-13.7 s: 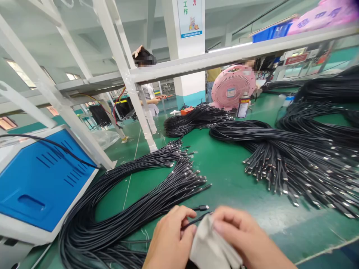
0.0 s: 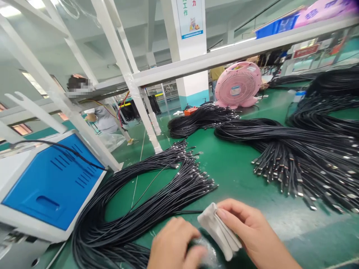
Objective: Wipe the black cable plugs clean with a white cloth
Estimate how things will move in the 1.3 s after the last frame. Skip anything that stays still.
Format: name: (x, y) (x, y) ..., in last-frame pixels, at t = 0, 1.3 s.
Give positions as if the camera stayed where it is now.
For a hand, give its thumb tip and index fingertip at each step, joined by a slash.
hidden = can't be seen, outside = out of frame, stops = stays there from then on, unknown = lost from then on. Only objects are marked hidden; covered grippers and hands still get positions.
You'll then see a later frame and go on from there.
white cloth: (219, 230) outside
left hand: (190, 235)/(191, 233) (169, 253)/(173, 235)
right hand: (214, 208)/(213, 220) (253, 263)/(250, 268)

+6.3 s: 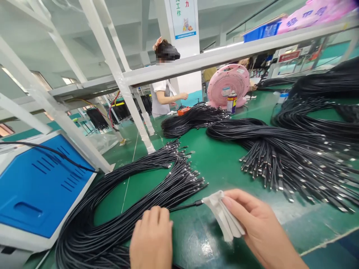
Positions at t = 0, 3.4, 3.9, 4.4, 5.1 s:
white cloth: (224, 215) (240, 222) (234, 217) (241, 214) (228, 224)
black cable with plug: hidden hidden hidden (202, 204) (205, 211)
right hand: (221, 198)/(217, 201) (231, 200)/(228, 213) (231, 199)/(225, 209) (235, 196)/(229, 201) (220, 202)/(215, 209)

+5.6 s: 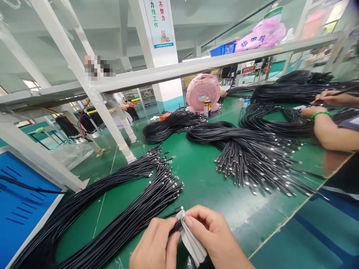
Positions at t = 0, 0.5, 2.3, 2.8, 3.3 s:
white cloth: (191, 241) (188, 242) (194, 242) (188, 238) (195, 229)
right hand: (182, 217)/(182, 228) (182, 219)/(180, 232) (187, 219)/(186, 231) (185, 217)/(184, 228) (190, 211)/(190, 220)

